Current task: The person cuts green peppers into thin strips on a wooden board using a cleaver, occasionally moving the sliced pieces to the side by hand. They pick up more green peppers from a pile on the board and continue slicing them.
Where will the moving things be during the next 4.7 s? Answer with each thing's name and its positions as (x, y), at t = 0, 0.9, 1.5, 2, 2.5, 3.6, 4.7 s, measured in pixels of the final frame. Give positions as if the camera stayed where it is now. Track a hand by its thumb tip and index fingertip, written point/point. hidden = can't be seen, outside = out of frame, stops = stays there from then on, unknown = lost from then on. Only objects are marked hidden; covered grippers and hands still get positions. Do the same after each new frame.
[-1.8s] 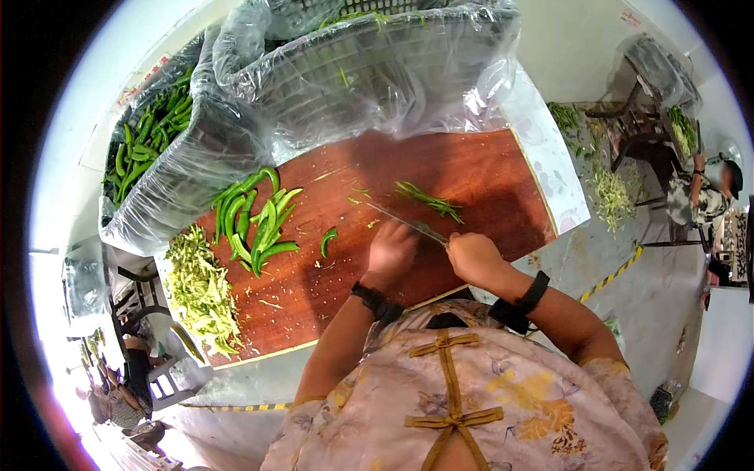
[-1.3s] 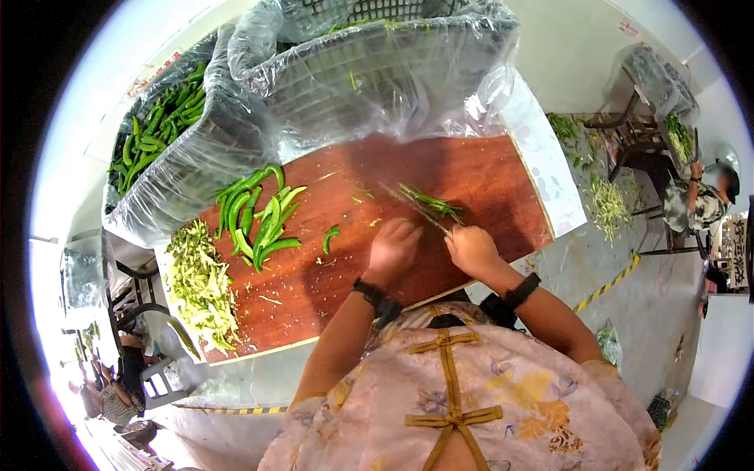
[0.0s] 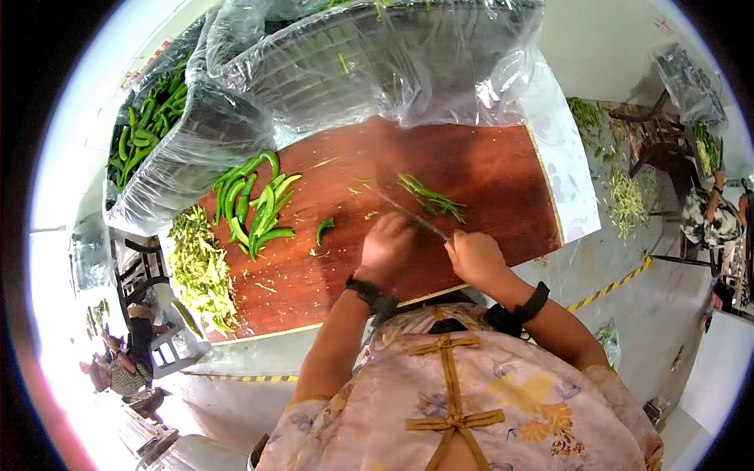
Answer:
steel cleaver: (409, 213) (403, 219) (418, 200) (413, 231) stops
right hand: (448, 243)/(460, 244) (440, 250)/(450, 251) (438, 236)/(451, 240) (449, 263)/(461, 265) (444, 252)/(453, 253) (445, 259)/(457, 259) (444, 260)/(455, 261)

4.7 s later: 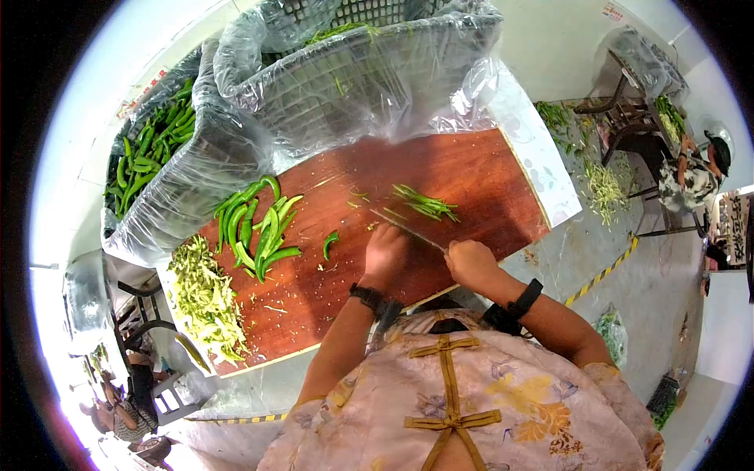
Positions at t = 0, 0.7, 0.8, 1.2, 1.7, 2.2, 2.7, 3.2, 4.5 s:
steel cleaver: (410, 231) (389, 217) (380, 209) (410, 232) (383, 216) (410, 231) (397, 225) (380, 213) (407, 229)
right hand: (446, 255)/(457, 256) (433, 247)/(436, 248) (421, 234)/(426, 236) (448, 256)/(459, 257) (418, 238)/(429, 240) (446, 256)/(458, 256) (429, 249)/(440, 250) (416, 239)/(425, 243) (442, 255)/(454, 255)

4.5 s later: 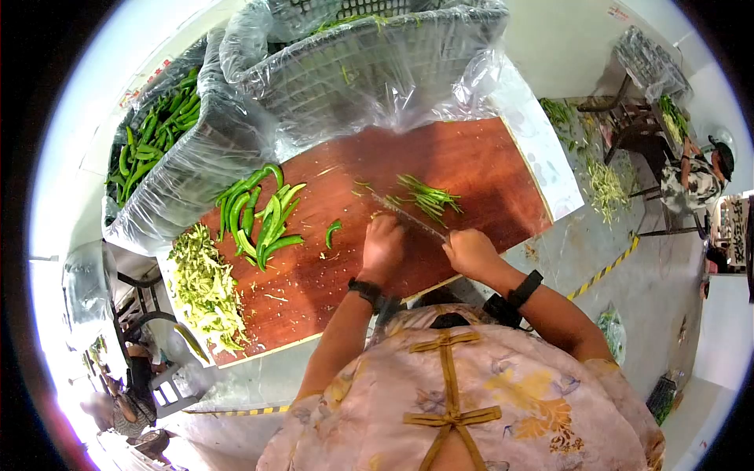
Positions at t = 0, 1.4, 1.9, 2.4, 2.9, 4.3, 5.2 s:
steel cleaver: (410, 218) (426, 206) (424, 218) (421, 223) (417, 227) (422, 218) (411, 216)
curved green pepper piece: (331, 232) (336, 231) (408, 232) hidden hidden (388, 223) (363, 217)
left hand: (399, 232)/(405, 226) (337, 233)/(332, 223) (401, 229)/(408, 219) (404, 232)/(408, 223) (404, 229)/(410, 221) (382, 224)/(379, 219) (359, 223)/(361, 220)

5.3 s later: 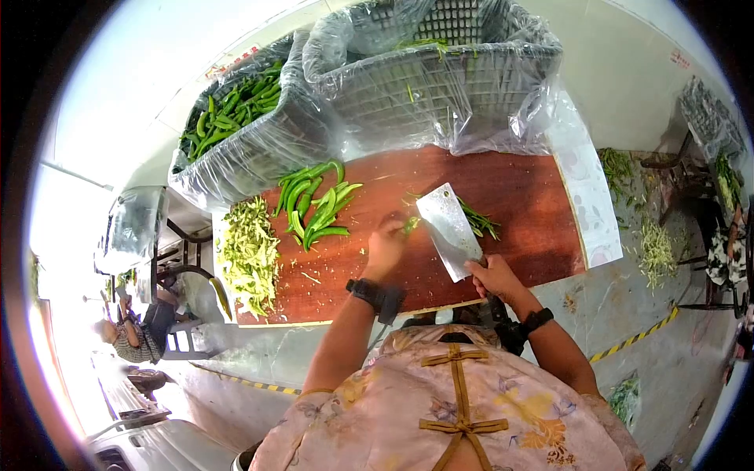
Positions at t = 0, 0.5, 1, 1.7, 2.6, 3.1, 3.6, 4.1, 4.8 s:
steel cleaver: (449, 231) (445, 236) (442, 234) (442, 237) (444, 247) (440, 253) (429, 255) (421, 250) (404, 221)
curved green pepper piece: (411, 224) (418, 235) (413, 232) (416, 232) (415, 237) (412, 237) (408, 238) (401, 236) (377, 223)
left hand: (402, 225)/(404, 222) (406, 238)/(408, 233) (404, 233)/(407, 228) (407, 237)/(411, 229) (406, 238)/(414, 232) (404, 238)/(407, 234) (402, 237)/(400, 236) (404, 234)/(399, 230) (374, 217)/(378, 225)
right hand: (466, 263)/(473, 272) (464, 267)/(475, 276) (459, 263)/(471, 275) (460, 266)/(469, 272) (459, 275)/(466, 279) (453, 283)/(462, 288) (440, 284)/(449, 291) (434, 283)/(440, 291) (409, 247)/(418, 261)

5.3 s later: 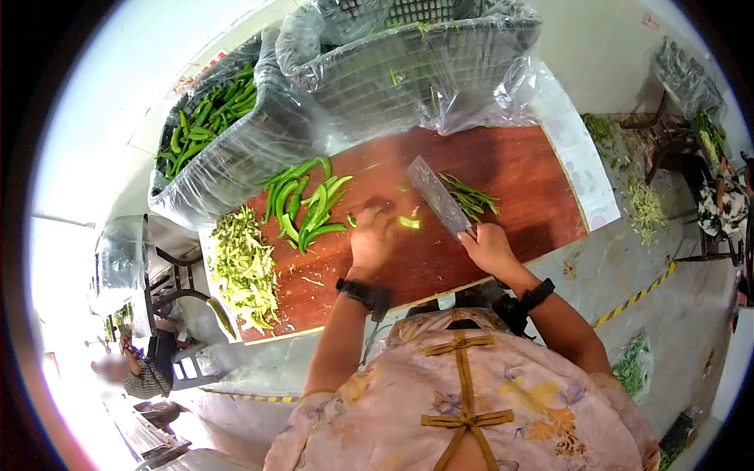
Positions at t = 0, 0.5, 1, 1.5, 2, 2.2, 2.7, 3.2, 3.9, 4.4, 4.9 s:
steel cleaver: (438, 198) (463, 214) (451, 212) (443, 226) (434, 224) (420, 212) (439, 224) (421, 215) (439, 221) (431, 217) (452, 192)
curved green pepper piece: (408, 221) (424, 223) (441, 225) hidden hidden hidden hidden hidden hidden hidden hidden
left hand: (389, 223)/(387, 211) (429, 216)/(429, 213) (437, 238)/(447, 225) (442, 239)/(448, 227) (441, 233)/(447, 227) (439, 240)/(444, 232) (440, 239)/(444, 232) (438, 239)/(444, 231) (439, 238)/(441, 236) (439, 239)/(440, 237) (432, 240)/(438, 230)
right hand: (459, 232)/(475, 238) (484, 243)/(497, 247) (479, 237)/(493, 239) (476, 244)/(488, 244) (470, 244)/(481, 245) (455, 230)/(465, 232) (472, 247)/(483, 247) (455, 233)/(465, 236) (471, 245)/(481, 249) (466, 246)/(479, 249) (474, 221)/(484, 227)

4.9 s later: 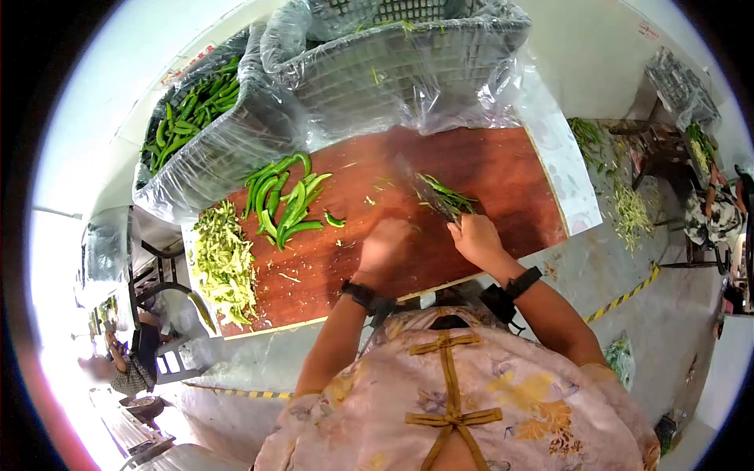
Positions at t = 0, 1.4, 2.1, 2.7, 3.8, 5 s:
steel cleaver: (429, 193) (443, 211) (445, 211) (444, 210) (439, 218) (442, 219)
short green pepper piece: (333, 220) (406, 212) (417, 219) (409, 218) (414, 231) (408, 213)
left hand: (407, 240)/(413, 230) (402, 223)/(403, 211) (414, 223)/(420, 215) (406, 219)/(406, 213) (403, 229)/(407, 225) (402, 217)/(400, 210)
right hand: (449, 223)/(460, 229) (468, 241)/(478, 244) (469, 242)/(480, 245) (468, 241)/(480, 244) (463, 248)/(476, 250) (456, 250)/(462, 259)

